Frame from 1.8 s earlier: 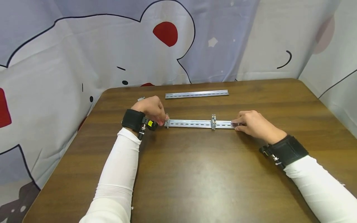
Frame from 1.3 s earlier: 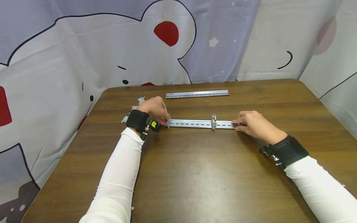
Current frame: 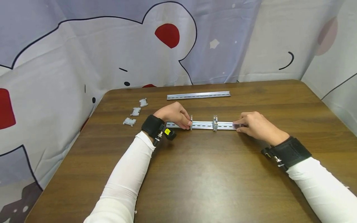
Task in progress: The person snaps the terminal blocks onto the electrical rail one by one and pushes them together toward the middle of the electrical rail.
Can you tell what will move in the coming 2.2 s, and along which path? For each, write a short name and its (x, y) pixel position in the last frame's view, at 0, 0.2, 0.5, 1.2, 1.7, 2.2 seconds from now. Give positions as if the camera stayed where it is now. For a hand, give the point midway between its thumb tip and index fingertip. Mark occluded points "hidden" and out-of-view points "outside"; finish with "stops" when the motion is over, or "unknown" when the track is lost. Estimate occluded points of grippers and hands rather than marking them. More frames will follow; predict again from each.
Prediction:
gray terminal block: (191, 123) (195, 123) (200, 123) (211, 123) stops
left hand: (189, 124) (192, 124) (197, 123) (207, 123) stops

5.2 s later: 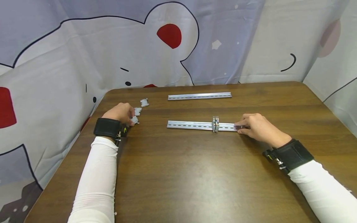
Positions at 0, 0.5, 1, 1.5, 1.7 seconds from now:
gray terminal block: (134, 120) (139, 122) (145, 123) (157, 125) (163, 125)
left hand: (133, 122) (138, 121) (144, 122) (155, 124) (160, 125)

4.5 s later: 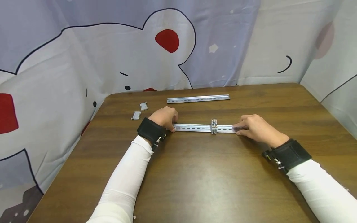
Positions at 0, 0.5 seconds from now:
metal rail with terminal block cluster: (202, 128) (205, 121)
gray terminal block: (212, 126) (214, 119)
left hand: (173, 127) (177, 121)
right hand: (232, 130) (233, 123)

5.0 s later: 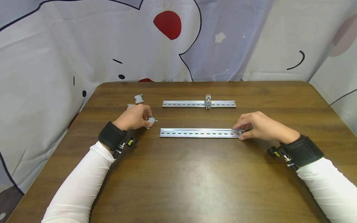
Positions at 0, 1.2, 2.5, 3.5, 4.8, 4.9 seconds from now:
gray terminal block: (151, 122) (160, 131) (162, 132) (163, 130) (211, 130) (212, 130)
left hand: (150, 121) (161, 128) (162, 125) (161, 131) (209, 131) (211, 131)

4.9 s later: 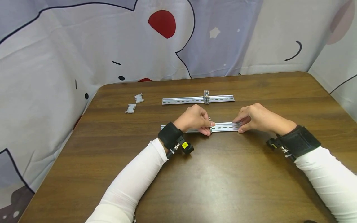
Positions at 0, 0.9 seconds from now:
left hand: (209, 126) (203, 115)

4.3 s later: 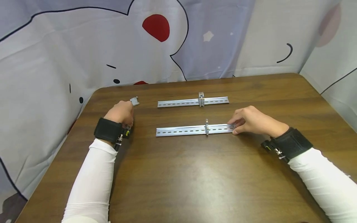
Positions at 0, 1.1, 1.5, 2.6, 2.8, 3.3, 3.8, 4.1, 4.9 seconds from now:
gray terminal block: hidden (158, 133) (159, 132) (158, 133) (159, 132) (160, 132) (179, 130) (181, 130) (199, 128)
left hand: (131, 122) (156, 127) (157, 125) (159, 126) (158, 127) (159, 130) (178, 129) (179, 131) (197, 131)

